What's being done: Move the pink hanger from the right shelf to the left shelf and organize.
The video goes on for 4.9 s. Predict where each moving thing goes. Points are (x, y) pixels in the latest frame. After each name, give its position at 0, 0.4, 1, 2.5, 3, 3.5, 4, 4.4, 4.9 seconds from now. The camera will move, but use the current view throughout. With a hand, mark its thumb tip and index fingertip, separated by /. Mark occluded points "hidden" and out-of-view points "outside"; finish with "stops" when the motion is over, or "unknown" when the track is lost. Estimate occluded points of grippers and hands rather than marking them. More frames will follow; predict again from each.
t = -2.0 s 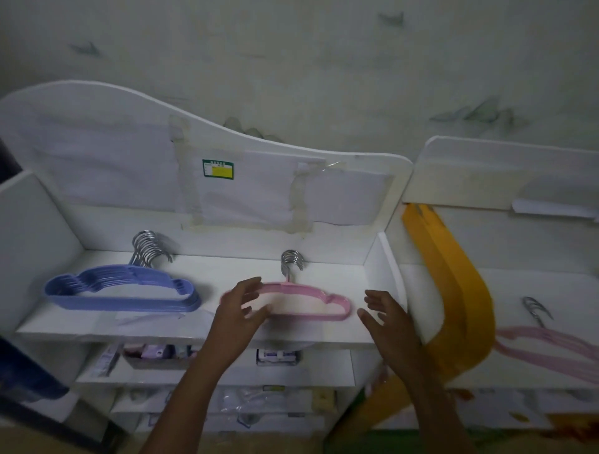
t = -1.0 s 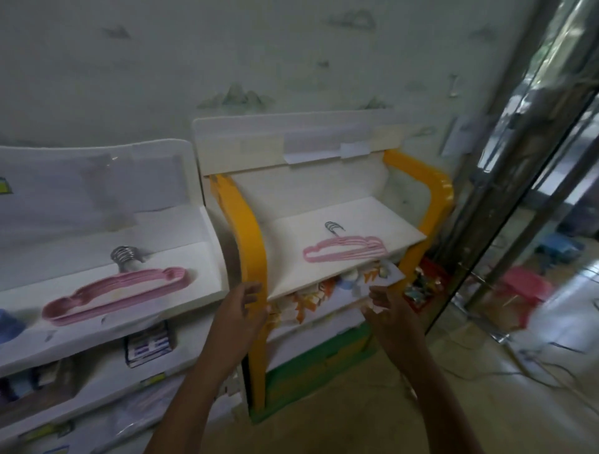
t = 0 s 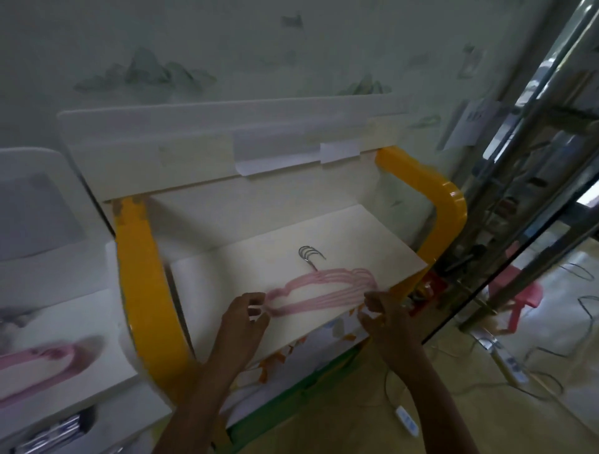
pink hanger: (320, 289) (317, 289) (315, 291) (292, 258) (260, 259) (105, 370) outside outside outside
pink hanger: hidden (322, 290) (328, 290) (324, 277) (281, 296) (184, 391) outside outside outside
left hand: (265, 313)/(265, 297) (268, 310)/(262, 299) (268, 305)/(268, 297) (246, 296)/(256, 289) (187, 320)/(197, 309) outside unknown
right hand: (359, 313)/(364, 295) (358, 279)/(357, 266) (369, 274)/(367, 262) (370, 256)/(368, 256) (346, 260)/(341, 260) (281, 337)/(273, 338) (133, 433)/(118, 441) (18, 408)/(8, 412) (36, 362)/(27, 362)

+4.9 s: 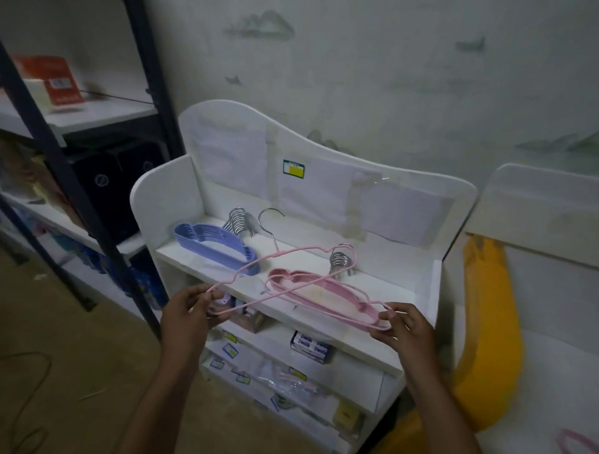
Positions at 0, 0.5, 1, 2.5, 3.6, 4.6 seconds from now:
pink hanger: (284, 272) (288, 254) (306, 269) (322, 288) stops
pink hanger: (326, 301) (320, 291) (321, 293) hidden hidden hidden
left hand: (207, 295)/(214, 290) (230, 255)/(234, 255) (252, 258)/(257, 258) (275, 266)/(284, 263) (288, 270)/(294, 271) (304, 312)/(307, 283)
right hand: (388, 314)/(385, 310) (369, 307)/(366, 303) (384, 310)/(381, 303) (374, 307)/(371, 310) (364, 312)/(365, 313) (395, 355)/(411, 336)

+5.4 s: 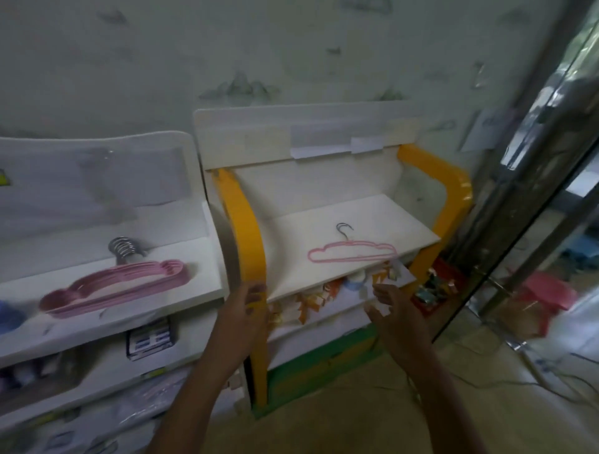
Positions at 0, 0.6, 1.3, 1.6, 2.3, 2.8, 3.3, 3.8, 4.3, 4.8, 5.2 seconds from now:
pink hanger: (352, 251) (352, 251) (350, 250) (351, 248) (342, 231) (342, 222) (332, 213) (283, 235) (167, 306) (36, 337) (12, 286)
pink hanger: (353, 253) (353, 253) (353, 253) (353, 250) (351, 254) (351, 254) (350, 247) (317, 276) (234, 335) (133, 327) (106, 283)
left hand: (271, 303)/(266, 280) (318, 255)/(316, 243) (311, 253)/(308, 251) (310, 255)/(309, 252) (308, 245)/(311, 239) (308, 240)/(310, 235) (294, 234)/(294, 228) (230, 283)/(230, 270) (62, 427)/(63, 404) outside outside
right hand: (366, 304)/(373, 285) (388, 259)/(392, 248) (381, 257)/(384, 248) (388, 242)/(389, 235) (394, 245)/(394, 240) (395, 250)/(391, 247) (395, 231)/(391, 230) (370, 251)/(366, 250) (303, 299)/(300, 297) (207, 287)/(202, 287) (171, 257)/(169, 255)

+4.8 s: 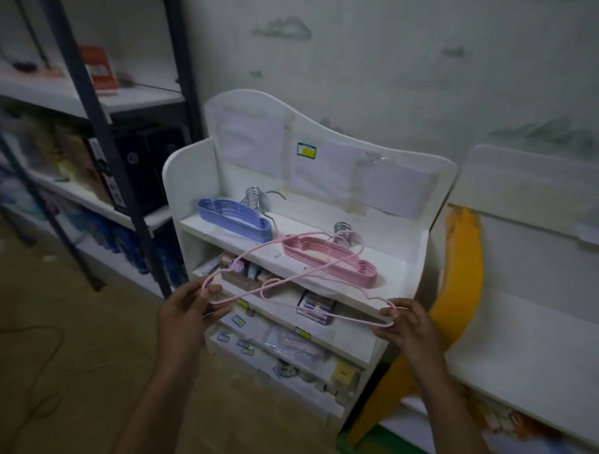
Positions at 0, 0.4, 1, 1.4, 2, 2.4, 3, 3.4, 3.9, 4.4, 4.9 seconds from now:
pink hanger: (284, 261) (288, 222) (303, 214) (310, 219) (327, 242) (328, 246) (328, 250) stops
pink hanger: (325, 296) (325, 251) (327, 247) (324, 245) (324, 245) hidden hidden hidden hidden hidden hidden
left hand: (207, 293)/(212, 281) (223, 246)/(229, 237) (249, 221)/(254, 216) (262, 217)/(266, 216) (283, 233)/(289, 230) (291, 231)/(292, 227) (294, 232)/(301, 230) (294, 236)/(303, 234) (304, 238)/(310, 240) (310, 240)/(313, 243) (311, 241)/(313, 243)
right hand: (393, 310)/(390, 306) (377, 262)/(376, 260) (373, 266)/(373, 261) (376, 266)/(376, 263) (386, 264)/(383, 262) (374, 265)/(377, 255) (369, 263)/(370, 263) (360, 267)/(359, 267) (349, 260)/(351, 259) (344, 257)/(348, 256) (344, 259)/(347, 255)

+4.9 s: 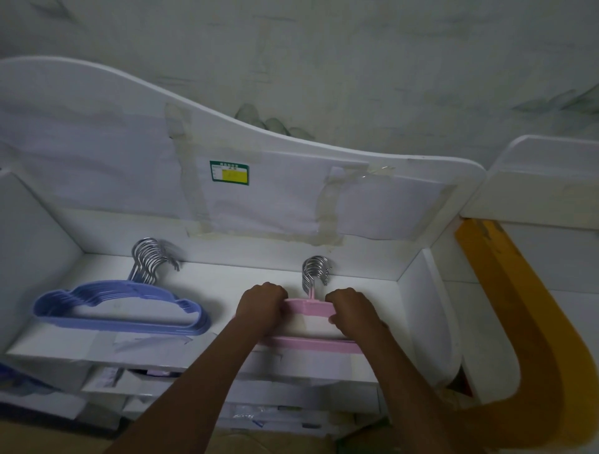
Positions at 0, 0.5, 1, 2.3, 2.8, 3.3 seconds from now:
left hand: (276, 307)/(278, 307) (271, 309)/(271, 304) (240, 313)/(246, 314) (230, 315)/(233, 313) (236, 315)/(236, 314) (244, 313)/(238, 314)
right hand: (332, 320)/(333, 311) (337, 327)/(339, 312) (376, 325)/(374, 331) (381, 327)/(386, 326) (381, 328)/(383, 324) (382, 322)/(380, 314)

